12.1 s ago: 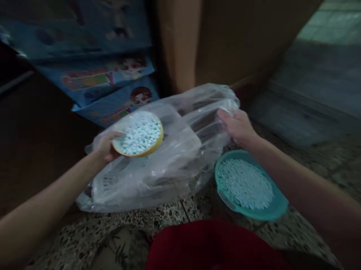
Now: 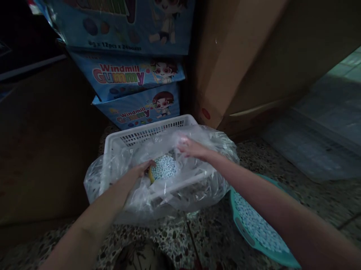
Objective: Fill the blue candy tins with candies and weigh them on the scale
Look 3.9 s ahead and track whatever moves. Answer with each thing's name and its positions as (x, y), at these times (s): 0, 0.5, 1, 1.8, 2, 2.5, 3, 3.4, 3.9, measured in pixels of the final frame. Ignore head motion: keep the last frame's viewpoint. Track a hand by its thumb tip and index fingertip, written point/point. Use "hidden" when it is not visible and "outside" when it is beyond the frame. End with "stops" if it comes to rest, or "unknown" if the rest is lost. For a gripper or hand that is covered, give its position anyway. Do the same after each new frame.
small yellow bowl: (164, 169) (157, 157) (210, 172) (278, 201) (279, 196) (285, 196) (289, 193) (282, 189) (258, 179)
large clear plastic bag: (166, 176) (212, 168) stops
left hand: (156, 164)/(156, 164) (149, 154)/(151, 153) (212, 162)/(210, 155) (296, 206)/(273, 180) (294, 200)/(275, 176) (297, 202)/(283, 177) (297, 200)/(286, 174) (288, 195)/(279, 170) (263, 175)/(252, 158)
right hand: (177, 144)/(177, 135) (211, 145)/(208, 142) (291, 215)/(292, 205) (275, 216)/(297, 207) (274, 214)/(295, 206) (268, 213)/(293, 206) stops

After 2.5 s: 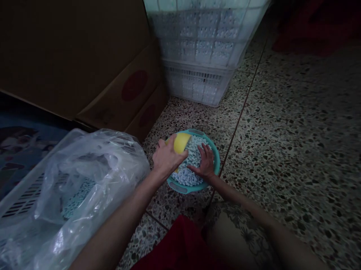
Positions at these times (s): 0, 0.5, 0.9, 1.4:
small yellow bowl: (179, 150) (178, 147) (173, 148) (163, 149)
left hand: (185, 150)/(174, 135) (183, 149)/(172, 133) (177, 149)/(167, 133) (161, 145)/(152, 135)

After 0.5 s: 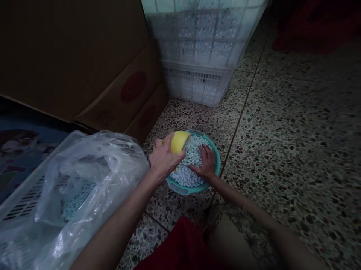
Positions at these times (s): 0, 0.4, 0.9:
small yellow bowl: (178, 149) (173, 149) (163, 150)
left hand: (182, 150)/(172, 134) (177, 150)/(166, 134) (160, 147)/(152, 136)

